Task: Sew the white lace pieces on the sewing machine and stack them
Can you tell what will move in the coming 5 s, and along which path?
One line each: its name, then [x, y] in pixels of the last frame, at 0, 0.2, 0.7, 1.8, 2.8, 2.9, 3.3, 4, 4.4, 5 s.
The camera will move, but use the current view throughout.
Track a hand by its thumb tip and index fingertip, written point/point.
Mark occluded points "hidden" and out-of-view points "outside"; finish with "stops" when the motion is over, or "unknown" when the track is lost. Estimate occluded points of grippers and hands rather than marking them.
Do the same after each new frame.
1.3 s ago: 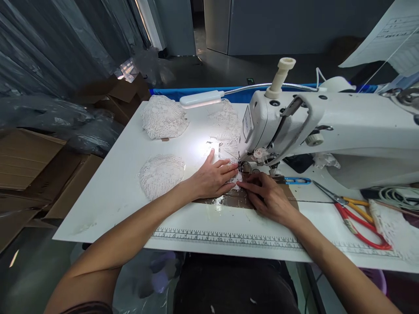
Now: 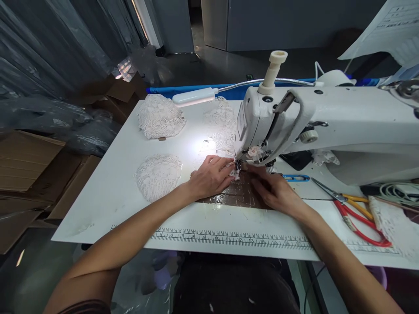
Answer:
white lace piece: [225, 160] [225, 161] [226, 160] [225, 160] [227, 157] [227, 158] [226, 158] [224, 173] [226, 165] [226, 168]
blue thread snips: [292, 178] [292, 178] [289, 178] [260, 181] [245, 171] [245, 172] [243, 172] [295, 181] [294, 170] [294, 170]
left hand: [233, 177]/[235, 170] [230, 181]/[232, 179] [232, 179]/[233, 179] [235, 173]/[235, 153] [233, 172]/[230, 145] [234, 172]/[232, 146] [233, 174]/[237, 151] [245, 241]/[251, 234] [230, 174]/[232, 174] [232, 179]/[234, 179]
right hand: [254, 182]/[244, 173] [261, 179]/[254, 177] [293, 184]/[285, 175] [252, 181]/[254, 180] [240, 171]/[245, 171] [240, 172]/[245, 172] [237, 171]/[241, 172] [300, 182]/[298, 182] [251, 190]/[242, 177] [245, 190]/[237, 178]

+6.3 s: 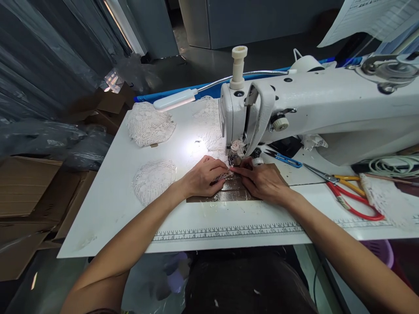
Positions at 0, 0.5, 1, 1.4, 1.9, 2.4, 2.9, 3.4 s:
white lace piece: [218, 167] [218, 164] [218, 163] [218, 162] [218, 160] [217, 158] [214, 153] [213, 150]
left hand: [226, 179]/[229, 176] [226, 176]/[225, 178] [226, 176]/[226, 177] [227, 176]/[228, 176] [227, 177]/[229, 178] [227, 179]/[229, 178] [226, 178]/[229, 172] [227, 179]/[230, 165]

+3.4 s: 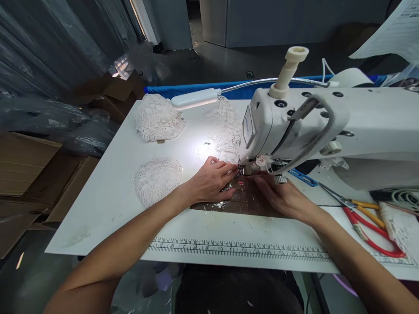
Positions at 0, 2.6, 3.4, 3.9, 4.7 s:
white lace piece: [158, 181] [216, 212] [219, 193] [224, 189] [218, 192]
left hand: [236, 189]/[241, 174] [209, 201]/[207, 202] [213, 172]/[217, 164] [238, 205]/[242, 186] [238, 200]/[240, 197]
right hand: [258, 183]/[247, 178] [287, 259]/[273, 242] [245, 185]/[244, 189] [247, 190]/[249, 189] [248, 200]/[239, 199]

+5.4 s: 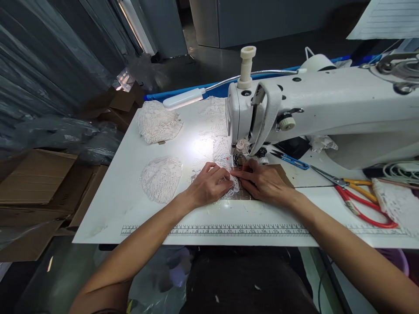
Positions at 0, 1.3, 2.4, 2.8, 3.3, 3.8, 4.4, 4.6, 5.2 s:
white lace piece: [216, 181] [217, 182] [217, 179] [217, 178] [218, 174] [218, 173] [217, 173] [217, 173] [218, 166]
left hand: [231, 185]/[231, 185] [233, 186]/[236, 184] [231, 184]/[234, 177] [231, 181]/[234, 173] [231, 177]/[234, 169] [231, 176]/[235, 168] [232, 175]/[234, 169] [231, 174]/[234, 170] [232, 169]/[234, 165]
right hand: [240, 181]/[231, 175] [252, 180]/[237, 173] [246, 188]/[233, 187] [246, 188]/[233, 184] [244, 185]/[232, 179] [244, 184]/[233, 178] [246, 183]/[234, 178] [246, 183]/[234, 179] [243, 179]/[233, 170]

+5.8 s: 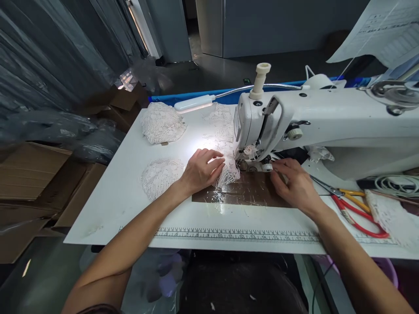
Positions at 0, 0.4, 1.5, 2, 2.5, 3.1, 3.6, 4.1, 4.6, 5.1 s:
blue thread snips: [279, 162] [285, 165] [251, 171] [242, 168] [261, 175] [285, 172] stops
left hand: [224, 166]/[225, 164] [232, 186]/[232, 186] [236, 171]/[234, 161] [232, 170]/[231, 158] [231, 168]/[227, 167] [238, 175]/[238, 175] [236, 174]/[234, 175] [236, 176]/[235, 176] [233, 180]/[235, 179] [234, 181]/[235, 178]
right hand: [274, 173]/[265, 168] [291, 180]/[286, 169] [247, 172]/[251, 175] [239, 168]/[244, 170] [256, 178]/[258, 179] [254, 173]/[248, 171] [254, 176]/[247, 173] [248, 179]/[238, 173] [255, 178]/[243, 168] [251, 182]/[239, 174]

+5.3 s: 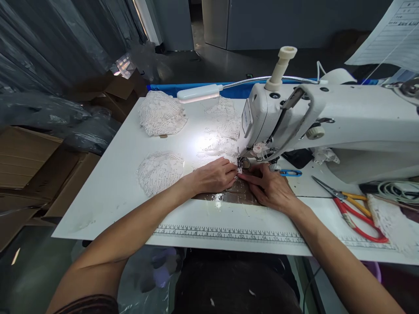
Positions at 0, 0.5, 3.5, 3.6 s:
left hand: [237, 180]/[235, 179] [236, 180]/[236, 176] [160, 184]/[159, 182] [168, 192]/[165, 189]

